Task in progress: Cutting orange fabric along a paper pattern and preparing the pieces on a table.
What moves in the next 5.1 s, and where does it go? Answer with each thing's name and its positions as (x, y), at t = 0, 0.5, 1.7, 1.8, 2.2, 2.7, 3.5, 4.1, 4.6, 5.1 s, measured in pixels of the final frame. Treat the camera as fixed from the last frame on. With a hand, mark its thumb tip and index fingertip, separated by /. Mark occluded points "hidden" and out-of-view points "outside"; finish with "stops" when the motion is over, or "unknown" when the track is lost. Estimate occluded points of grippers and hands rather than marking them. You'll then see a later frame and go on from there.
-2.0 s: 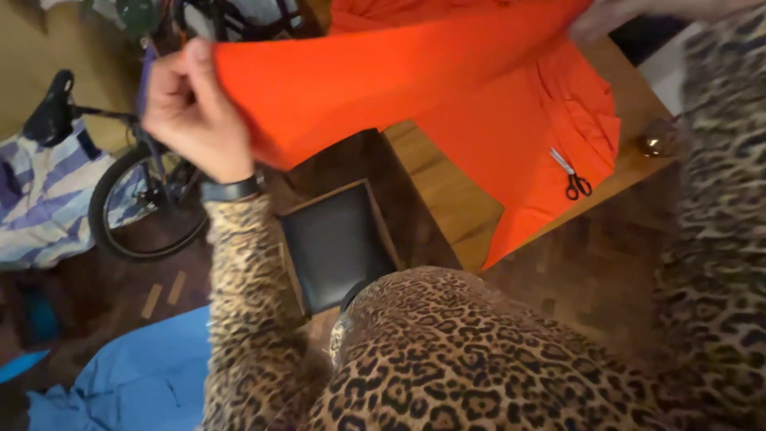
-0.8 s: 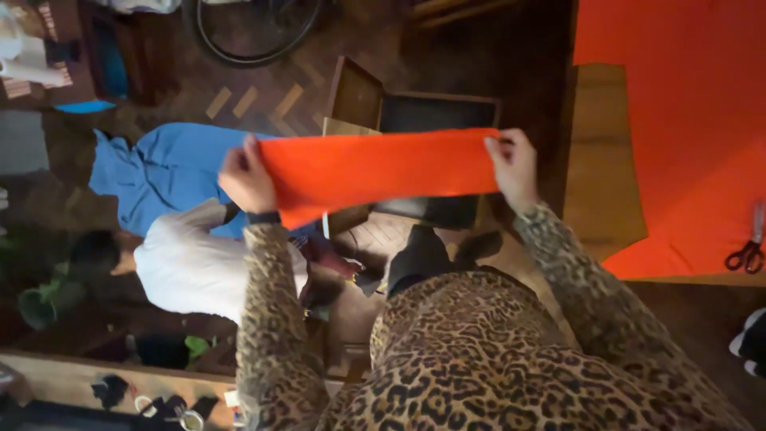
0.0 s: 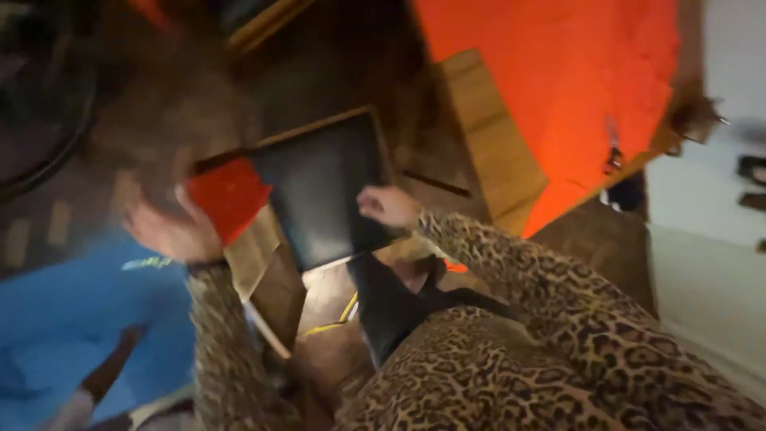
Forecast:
large orange fabric sheet: (569, 66) (569, 66) outside outside outside outside outside outside outside outside
black-handled scissors: (613, 150) (613, 150) (691, 92) (733, 77) outside outside outside stops
small shiny metal pot: (697, 120) (697, 120) (697, 120) (697, 120) (697, 120) (697, 120) outside outside outside outside
left hand: (179, 185)/(134, 185) (537, 166)/(531, 137) (635, 143)/(622, 114) (643, 139)/(630, 108) (689, 81)/(675, 50) (716, 53)/(697, 23) outside outside outside outside
right hand: (362, 210)/(362, 200) (597, 192)/(599, 185) (651, 118)/(650, 120) (691, 99)/(690, 103) (734, 9)/(744, 8) outside (724, 72)/outside outside outside outside

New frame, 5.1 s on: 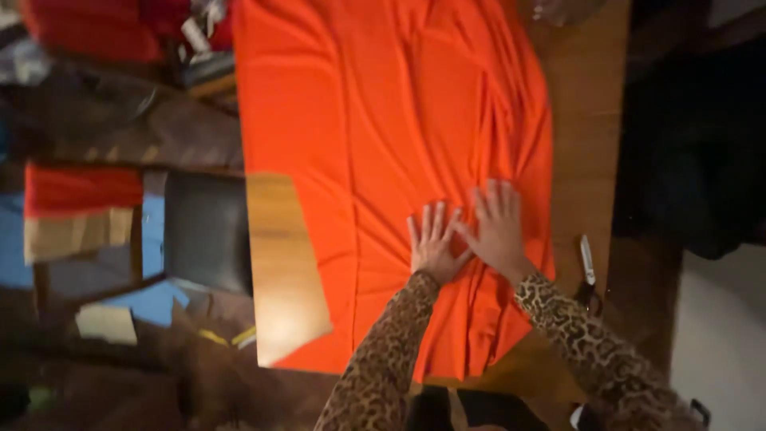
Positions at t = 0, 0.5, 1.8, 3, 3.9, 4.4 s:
large orange fabric sheet: (401, 156) (381, 162) (283, 243) (370, 278) (375, 311) (390, 303)
left hand: (477, 249)/(454, 209) (462, 269)/(443, 230) (188, 214)/(162, 203) (324, 201)/(308, 176) (294, 417)/(286, 374) (311, 396)/(297, 359)
right hand: (451, 230)/(464, 192) (462, 243)/(490, 212) (275, 301)/(289, 281) (403, 255)/(422, 232) outside outside/(520, 418)

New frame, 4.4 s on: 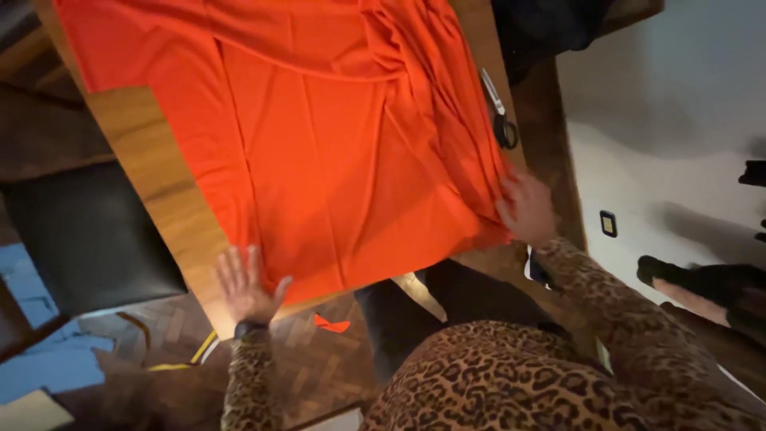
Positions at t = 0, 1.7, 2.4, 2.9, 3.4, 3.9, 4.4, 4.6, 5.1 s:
large orange fabric sheet: (323, 132) (351, 39) (354, 44) (298, 44) (330, 65) (345, 30) (352, 22) (349, 36) (332, 101)
black-handled scissors: (499, 113) (499, 113) (499, 113) (462, 74) (541, 64) (599, 93) (591, 106) (552, 129) (530, 151)
left hand: (291, 278)/(253, 247) outside outside (431, 155)/(423, 121) (469, 163)/(453, 136) (505, 84)/(483, 43) outside outside (375, 223)/(335, 217)

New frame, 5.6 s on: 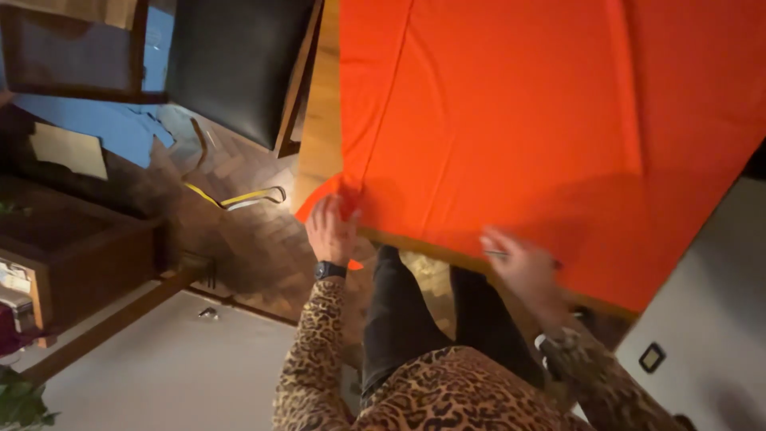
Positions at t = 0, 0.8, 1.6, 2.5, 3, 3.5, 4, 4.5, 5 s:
large orange fabric sheet: (527, 108) (483, 136) (481, 126) (514, 20) (483, 2) outside outside outside outside
black-handled scissors: (509, 255) (370, 246) (373, 236) (352, 192) (322, 174) (284, 148) (259, 131) (291, 193) (339, 234)
left hand: (359, 212)/(343, 196) (320, 226)/(327, 207) (261, 150)/(265, 147) unknown
right hand: (485, 242)/(495, 228) (359, 245)/(369, 215) (357, 227)/(362, 200) (339, 186)/(346, 178) (318, 165)/(326, 159) (274, 150)/(279, 139) (251, 128)/(263, 125) (303, 190)/(304, 178) (335, 254)/(335, 239)

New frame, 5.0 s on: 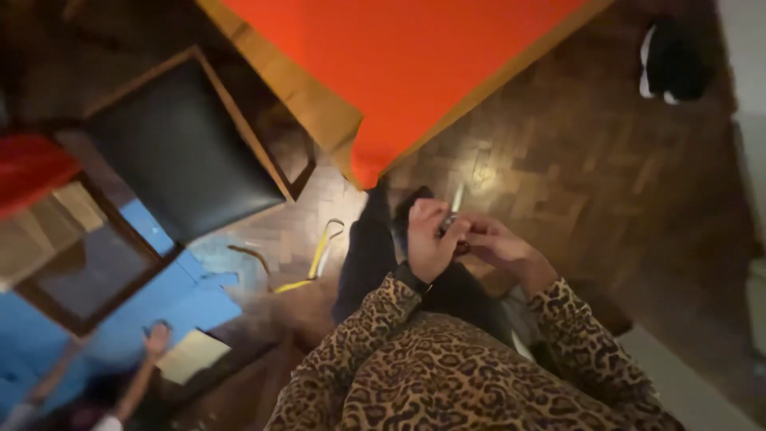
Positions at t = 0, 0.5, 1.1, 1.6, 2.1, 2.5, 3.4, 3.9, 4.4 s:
large orange fabric sheet: (401, 54) (401, 54) (401, 54) (584, 48) (593, 58) (594, 65) (591, 82) (592, 85) (585, 88)
black-handled scissors: (451, 215) (535, 178) (534, 184) (533, 186) (528, 187) (525, 165) stops
left hand: (466, 219)/(457, 218) (471, 187)/(473, 188) (427, 188)/(421, 187) (454, 177)/(450, 176) (455, 180)/(450, 179) (457, 181)/(452, 180) (463, 182)/(459, 184) stops
right hand: (467, 231)/(452, 223) (536, 224)/(528, 211) (541, 212)/(539, 213) (538, 211)/(538, 214) (532, 209)/(534, 216) (526, 191)/(529, 201) stops

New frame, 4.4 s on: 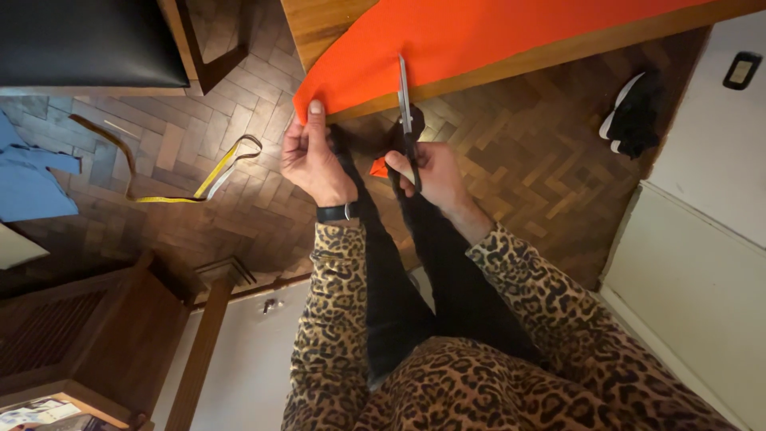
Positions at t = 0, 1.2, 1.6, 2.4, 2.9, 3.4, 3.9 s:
large orange fabric sheet: (491, 30) (493, 25) (501, 20) (510, 22) (514, 11) (517, 8) outside
black-handled scissors: (407, 123) (412, 121) (414, 116) (416, 102) (415, 91) (412, 82) (418, 63)
left hand: (311, 107)/(311, 109) (392, 135)/(396, 91) (385, 134)/(392, 93) (383, 129)/(386, 92) stops
right hand: (391, 156)/(399, 172) (396, 156)/(408, 173) (398, 152)/(406, 167) (398, 135)/(407, 153) (398, 124)/(409, 146) (396, 113)/(411, 141) (400, 91)/(415, 126)

